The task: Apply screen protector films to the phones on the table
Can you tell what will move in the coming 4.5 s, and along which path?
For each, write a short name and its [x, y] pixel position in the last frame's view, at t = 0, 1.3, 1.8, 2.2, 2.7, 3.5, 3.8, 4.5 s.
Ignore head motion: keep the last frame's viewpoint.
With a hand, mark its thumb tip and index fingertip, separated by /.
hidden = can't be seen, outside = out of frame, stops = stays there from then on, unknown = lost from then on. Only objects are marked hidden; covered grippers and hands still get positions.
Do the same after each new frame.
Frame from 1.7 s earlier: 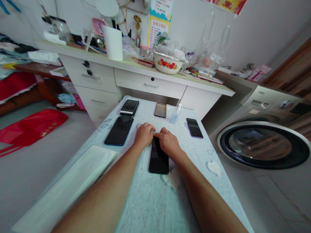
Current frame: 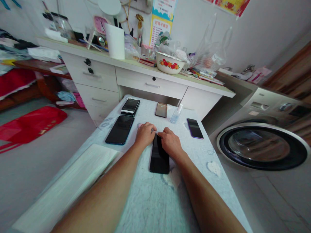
right hand: [162, 137]/[158, 137] [160, 137]/[154, 136] [160, 138]/[154, 137] [160, 137]/[153, 136] [162, 136]/[156, 134] [169, 138]/[165, 139] [170, 137]/[167, 139] [162, 137]/[157, 137]

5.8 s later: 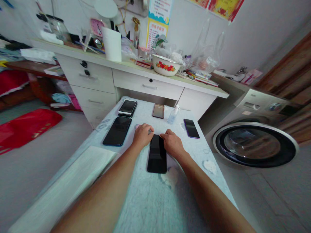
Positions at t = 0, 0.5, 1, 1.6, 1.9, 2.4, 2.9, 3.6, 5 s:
right hand: [165, 138]/[160, 139] [167, 138]/[163, 138] [168, 139]/[164, 139] [167, 142]/[164, 144] [167, 141]/[164, 143] [166, 139]/[163, 139] [163, 138]/[159, 139] [161, 138]/[155, 137] [161, 141]/[156, 141]

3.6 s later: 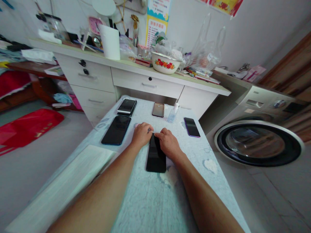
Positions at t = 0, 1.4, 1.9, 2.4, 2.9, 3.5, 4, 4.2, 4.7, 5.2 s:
right hand: [160, 137]/[154, 136] [161, 140]/[155, 139] [164, 139]/[160, 141] [168, 139]/[165, 141] [163, 142]/[159, 143] [159, 143]/[155, 144] [158, 143]/[155, 146] [157, 145]/[154, 146] [157, 142]/[154, 144] [160, 142]/[157, 143]

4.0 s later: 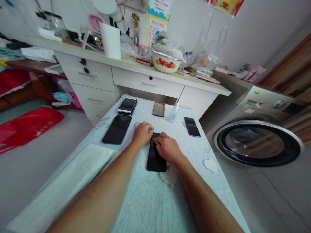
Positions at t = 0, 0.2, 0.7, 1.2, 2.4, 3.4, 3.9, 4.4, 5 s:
right hand: [158, 143]/[155, 145] [158, 144]/[154, 146] [157, 142]/[155, 144] [161, 141]/[157, 143] [165, 140]/[162, 141] [158, 143]/[155, 145] [159, 140]/[155, 141] [156, 142]/[155, 144] [162, 142]/[159, 144]

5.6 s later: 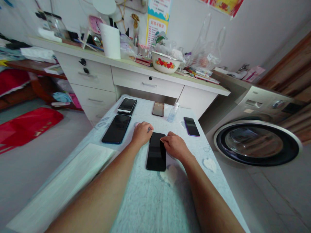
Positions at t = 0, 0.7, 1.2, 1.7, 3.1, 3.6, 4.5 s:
right hand: [164, 141]/[161, 143] [157, 143]/[156, 145] [154, 146]/[151, 147] [156, 142]/[152, 144] [165, 135]/[162, 137] [166, 136]/[164, 137] [156, 141]/[152, 141]

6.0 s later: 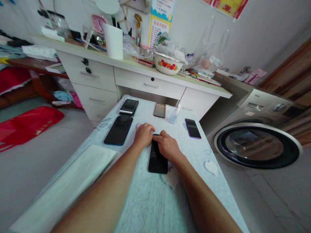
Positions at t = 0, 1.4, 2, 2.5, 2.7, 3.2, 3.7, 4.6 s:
right hand: [158, 141]/[153, 140] [159, 137]/[153, 136] [169, 138]/[163, 137] [169, 137]/[164, 138] [170, 140]/[165, 138] [172, 148]/[165, 146] [171, 148]/[165, 149] [168, 151]/[160, 149]

